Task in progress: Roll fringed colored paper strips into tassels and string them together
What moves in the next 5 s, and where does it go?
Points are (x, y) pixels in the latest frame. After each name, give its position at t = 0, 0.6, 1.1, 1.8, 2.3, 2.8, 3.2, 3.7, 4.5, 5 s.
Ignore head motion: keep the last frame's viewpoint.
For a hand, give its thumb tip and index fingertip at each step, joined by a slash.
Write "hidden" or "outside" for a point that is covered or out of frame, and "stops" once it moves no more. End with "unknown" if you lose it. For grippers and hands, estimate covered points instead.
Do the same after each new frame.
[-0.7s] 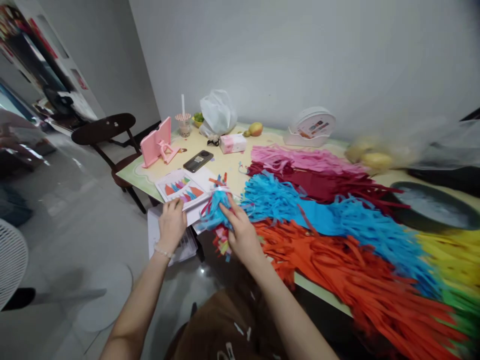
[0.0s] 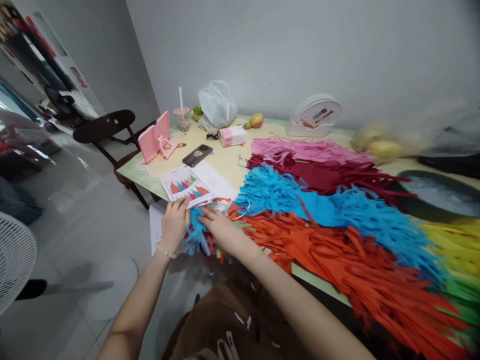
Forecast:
multicolored tassel garland: (201, 232) (235, 276) hidden hidden hidden hidden hidden hidden hidden hidden
packaging bag with tassel picture: (187, 188) (195, 228) (231, 284) (262, 225) (299, 282) (298, 285) (296, 294) (292, 301) (311, 314) (306, 320)
left hand: (188, 209)/(190, 200) (163, 207)/(159, 196) (190, 236)/(193, 214) (224, 255)/(223, 243) (283, 297)/(268, 268) (279, 298)/(268, 276) (274, 311)/(272, 297) (266, 308)/(266, 301) (276, 261)/(278, 248) (274, 259)/(273, 252)
right hand: (214, 222)/(199, 213) (217, 251)/(204, 244) unknown

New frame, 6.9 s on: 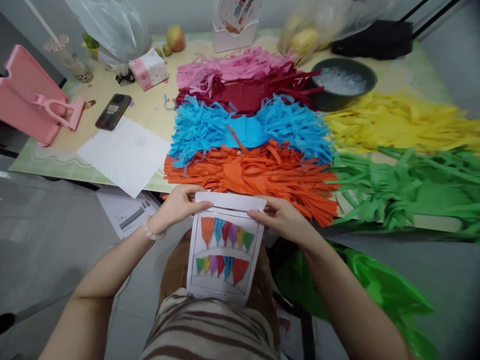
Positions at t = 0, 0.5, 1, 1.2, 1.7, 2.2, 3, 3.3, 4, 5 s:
packaging bag with tassel picture: (225, 247) (225, 252) (227, 255) (229, 256) (229, 262) (224, 259) (133, 232) (136, 229) (137, 228) (130, 235)
left hand: (213, 203)/(209, 204) (212, 211)/(218, 209) (217, 210)/(221, 212) (218, 211)/(226, 213) (214, 231)/(234, 218) (212, 226)/(225, 219) (144, 204)/(149, 204) (146, 205)/(151, 205) (147, 204)/(151, 205) (133, 211)/(141, 207)
right hand: (246, 212)/(241, 207) (250, 214)/(239, 211) (253, 215)/(242, 212) (257, 219)/(243, 214) (266, 229)/(247, 221) (245, 229)/(234, 220) (159, 160)/(150, 154) (160, 165)/(149, 161) (150, 164)/(142, 166) (148, 164)/(155, 147)

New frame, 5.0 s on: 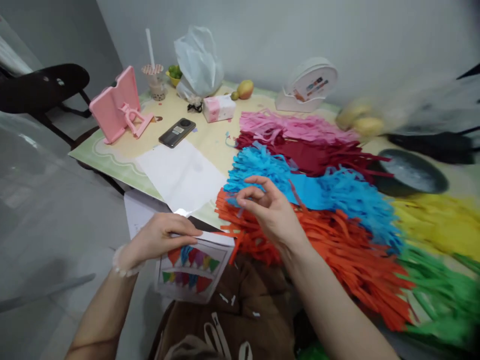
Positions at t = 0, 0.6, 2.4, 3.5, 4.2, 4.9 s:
packaging bag with tassel picture: (193, 267) (304, 344) hidden hidden hidden hidden
small clear sticker: (240, 205) (325, 297) hidden hidden hidden hidden
left hand: (200, 240)/(206, 237) (303, 295)/(324, 297) (312, 278)/(316, 272) (310, 250)/(300, 243) (308, 255)/(300, 245) (177, 172)/(178, 169)
right hand: (240, 200)/(248, 184) (330, 305)/(341, 289) unknown

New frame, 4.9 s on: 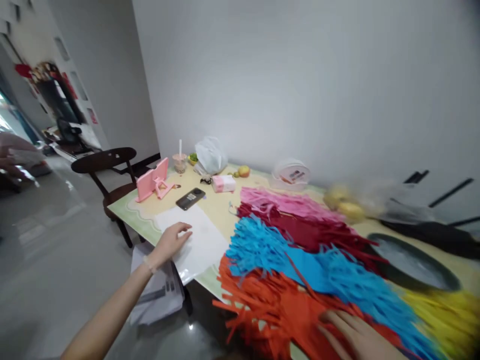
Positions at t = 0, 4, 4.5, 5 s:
bubble tea cup with straw: (180, 163) (191, 169) (184, 165) (184, 163)
left hand: (191, 232)/(192, 229) (196, 165)/(190, 158) (190, 163)/(183, 157) (223, 209)/(228, 199)

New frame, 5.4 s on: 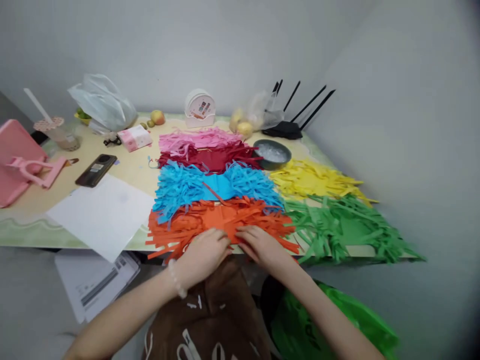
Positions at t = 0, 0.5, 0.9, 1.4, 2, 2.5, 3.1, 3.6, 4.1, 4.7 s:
orange fringed paper sheet: hidden hidden hidden (228, 223) (158, 203) (134, 220) (207, 231) (213, 230) (214, 229) (209, 232)
left hand: (228, 251)/(227, 249) (237, 241)/(223, 237) (230, 233)/(225, 232) (229, 223)/(231, 223) (128, 213)/(125, 214) (135, 248)/(135, 249) (179, 234)/(187, 237) (168, 237)/(191, 222) (181, 241)/(195, 236) (197, 232)/(192, 237)
right hand: (240, 242)/(233, 239) (244, 237)/(243, 240) (243, 235)/(243, 238) (238, 249)/(228, 239) (238, 226)/(234, 208) (251, 267)/(247, 250) (236, 227)/(219, 221) (249, 234)/(223, 218) (253, 225)/(233, 231) (226, 234)/(220, 223)

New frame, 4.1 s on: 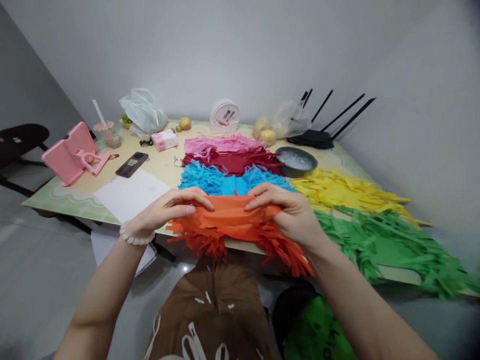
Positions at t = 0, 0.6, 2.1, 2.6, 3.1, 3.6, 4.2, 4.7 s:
orange fringed paper sheet: (229, 209) (225, 213) (230, 216) (232, 216) (231, 222) (231, 221) (232, 224) (233, 236)
left hand: (201, 212)/(213, 212) (214, 211)/(210, 215) (219, 219)/(211, 222) (210, 215)/(216, 217) (215, 224)/(215, 233) (220, 221)/(211, 223) (215, 223)/(220, 225) (228, 235)/(234, 235)
right hand: (265, 212)/(246, 213) (239, 216)/(235, 208) (246, 219)/(245, 215) (251, 218)/(245, 218) (251, 223)/(249, 225) (247, 223)/(244, 220) (247, 224)/(242, 224) (253, 239)/(236, 243)

